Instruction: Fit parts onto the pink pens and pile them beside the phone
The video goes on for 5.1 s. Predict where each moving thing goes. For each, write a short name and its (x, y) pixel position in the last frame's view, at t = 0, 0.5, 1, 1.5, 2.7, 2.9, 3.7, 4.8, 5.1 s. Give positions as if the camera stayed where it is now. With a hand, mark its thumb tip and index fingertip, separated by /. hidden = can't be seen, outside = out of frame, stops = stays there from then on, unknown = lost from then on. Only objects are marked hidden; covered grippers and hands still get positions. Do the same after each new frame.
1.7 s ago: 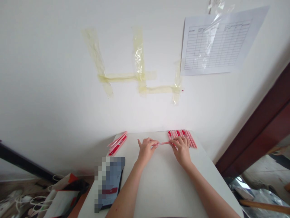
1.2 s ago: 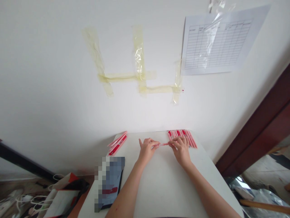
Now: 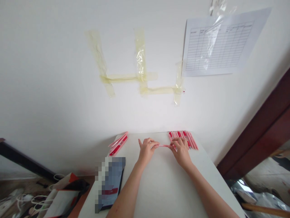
pink pen: (163, 145) (163, 147) (163, 147) (163, 147) (162, 147) (163, 149) (179, 145) stops
right hand: (170, 145)/(171, 146) (170, 145)/(171, 150) (169, 146)/(171, 149) (168, 147)/(171, 145) (166, 150)/(164, 142) (166, 150)/(163, 144) (183, 139)/(179, 140) (189, 139)/(187, 147) (191, 138)/(187, 147)

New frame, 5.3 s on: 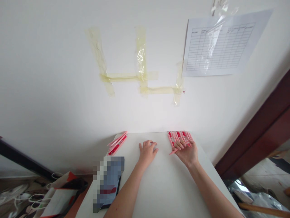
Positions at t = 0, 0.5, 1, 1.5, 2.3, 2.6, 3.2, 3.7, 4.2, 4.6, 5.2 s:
pink pen: (179, 148) (180, 147) (178, 144) (188, 135) (192, 140) stops
left hand: (157, 150)/(157, 145) (157, 150)/(157, 145) (157, 150)/(157, 145) (157, 150)/(157, 144) (157, 150)/(157, 145) (157, 150)/(157, 145) (157, 150)/(157, 145) (155, 148)/(155, 144) (131, 143)/(125, 137) (131, 142)/(124, 136) (126, 137)/(122, 136)
right hand: (188, 139)/(187, 147) (189, 138)/(185, 145) (178, 148)/(177, 137) (188, 137)/(187, 135) (192, 141)/(191, 138) (192, 140)/(191, 137) (191, 141)/(189, 137) (170, 148)/(165, 144) (168, 149)/(163, 148) stops

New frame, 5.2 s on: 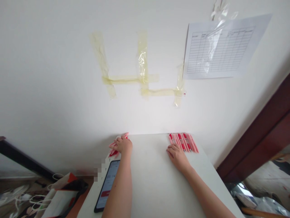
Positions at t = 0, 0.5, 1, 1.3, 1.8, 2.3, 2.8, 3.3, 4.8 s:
pink pen barrel: (119, 141) (124, 144) (125, 145) (127, 144) (138, 143) (157, 153) (158, 152) (157, 150) (157, 148)
bunch of pink and red pens: (118, 147) (123, 149) (124, 148) (125, 148) (126, 146) stops
left hand: (127, 139)/(123, 137) (133, 140)/(129, 138) (130, 141)/(131, 140) (131, 141)/(132, 138) (144, 140)/(146, 140) (163, 153)/(163, 153) (160, 153)/(161, 151) (158, 150)/(159, 149) (157, 148)/(158, 149)
right hand: (169, 151)/(166, 151) (170, 151)/(166, 151) (170, 151)/(167, 151) (170, 151)/(166, 150) (171, 151)/(167, 149) (169, 152)/(166, 150) (168, 151)/(166, 152) (170, 150)/(168, 149) (170, 147)/(170, 147)

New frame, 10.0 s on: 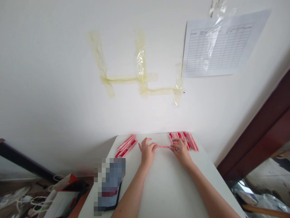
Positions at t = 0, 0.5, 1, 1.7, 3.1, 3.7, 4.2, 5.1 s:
pink pen tip section: (169, 147) (169, 144) (171, 143) (171, 143) (169, 145) (169, 145) (169, 145) (174, 141)
right hand: (170, 147)/(170, 148) (174, 144)/(171, 143) (176, 143)/(173, 141) (177, 143)/(174, 141) (174, 145)/(171, 143) (174, 144)/(171, 143) (175, 144)/(172, 144) (179, 142)/(177, 140)

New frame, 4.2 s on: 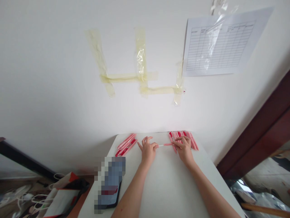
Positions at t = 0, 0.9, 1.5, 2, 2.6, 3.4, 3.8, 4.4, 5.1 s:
pink pen tip section: (169, 144) (174, 140) (170, 145) (171, 145) (171, 144) (165, 148) (168, 145) stops
right hand: (175, 143)/(172, 143) (179, 141)/(177, 140) (173, 144)/(173, 143) (174, 144)/(173, 143) (173, 145)/(172, 144) (167, 151)/(165, 151) (169, 148)/(168, 150) (169, 148)/(168, 150) (171, 151)/(167, 149)

